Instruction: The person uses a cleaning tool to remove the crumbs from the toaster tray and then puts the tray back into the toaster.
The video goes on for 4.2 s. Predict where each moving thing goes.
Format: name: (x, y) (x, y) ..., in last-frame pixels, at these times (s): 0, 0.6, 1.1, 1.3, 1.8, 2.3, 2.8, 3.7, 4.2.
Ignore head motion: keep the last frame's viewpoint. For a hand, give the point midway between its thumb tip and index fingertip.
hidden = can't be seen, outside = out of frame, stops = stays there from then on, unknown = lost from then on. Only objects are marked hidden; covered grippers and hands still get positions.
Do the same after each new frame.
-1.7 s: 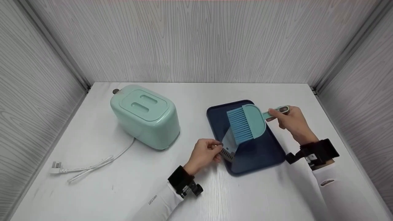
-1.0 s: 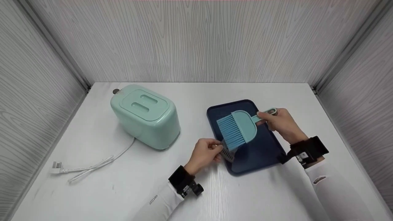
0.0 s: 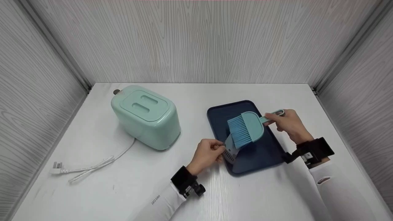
teal hand brush with blue bristles: (251, 127) (255, 125) (260, 120) (258, 118) (246, 119) (248, 120) (253, 118) (266, 114) (268, 118)
right hand: (262, 113) (267, 112) (272, 109) (270, 107) (259, 108) (260, 110) (265, 109) (278, 108) (281, 112)

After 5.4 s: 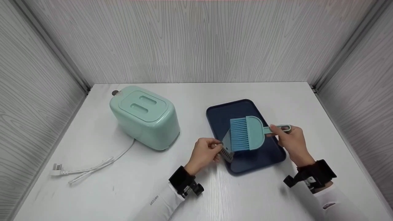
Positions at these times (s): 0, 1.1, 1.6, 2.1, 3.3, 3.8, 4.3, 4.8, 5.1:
teal hand brush with blue bristles: (253, 133) (260, 124) (263, 123) (266, 119) (245, 133) (249, 132) (252, 129) (257, 125) (260, 124)
gray metal crumb tray: (228, 144) (231, 141) (232, 140) (232, 140) (225, 153) (226, 147) (229, 144) (230, 143) (231, 142)
right hand: (267, 126) (274, 117) (277, 115) (281, 113) (261, 123) (263, 122) (265, 120) (269, 116) (273, 116)

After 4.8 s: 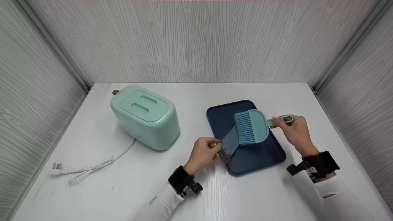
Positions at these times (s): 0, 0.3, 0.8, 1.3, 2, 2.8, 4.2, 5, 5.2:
teal hand brush with blue bristles: (257, 126) (260, 125) (265, 124) (267, 116) (257, 116) (260, 120) (268, 117) (250, 126) (248, 128)
gray metal crumb tray: (230, 143) (231, 143) (233, 142) (232, 142) (232, 142) (231, 142) (232, 140) (227, 148) (227, 152)
right hand: (269, 117) (273, 117) (278, 116) (282, 110) (271, 111) (272, 113) (281, 111) (266, 119) (263, 121)

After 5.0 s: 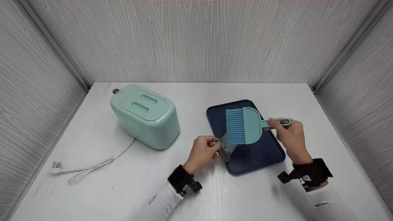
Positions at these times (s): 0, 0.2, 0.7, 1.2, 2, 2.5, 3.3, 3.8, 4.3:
teal hand brush with blue bristles: (250, 125) (247, 128) (248, 132) (251, 132) (258, 128) (261, 125) (264, 121) (269, 118) (265, 112)
gray metal crumb tray: (227, 147) (226, 151) (224, 150) (227, 145) (230, 141) stops
right hand: (266, 118) (262, 121) (263, 123) (266, 124) (272, 120) (275, 118) (276, 115) (281, 113) (278, 109)

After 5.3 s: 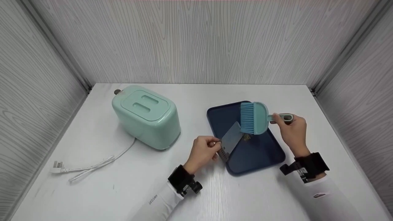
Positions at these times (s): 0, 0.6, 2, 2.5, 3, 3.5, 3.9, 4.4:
teal hand brush with blue bristles: (259, 118) (262, 120) (257, 117) (248, 124) (248, 126) (254, 124) (257, 124) (259, 123)
gray metal crumb tray: (232, 141) (232, 141) (232, 142) (229, 148) (229, 147) (229, 143) stops
right hand: (271, 113) (273, 116) (272, 111) (263, 117) (263, 117) (268, 117) stops

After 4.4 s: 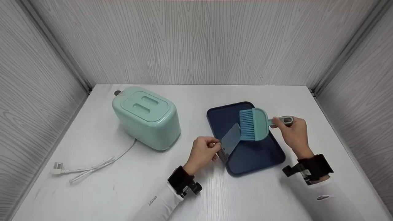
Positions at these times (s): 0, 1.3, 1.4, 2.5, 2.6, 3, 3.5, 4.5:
teal hand brush with blue bristles: (259, 124) (266, 119) (267, 118) (258, 114) (257, 114) (257, 118) (258, 122) (263, 120)
right hand: (271, 117) (277, 113) (278, 113) (269, 110) (270, 110) (268, 114) (268, 117) (276, 115)

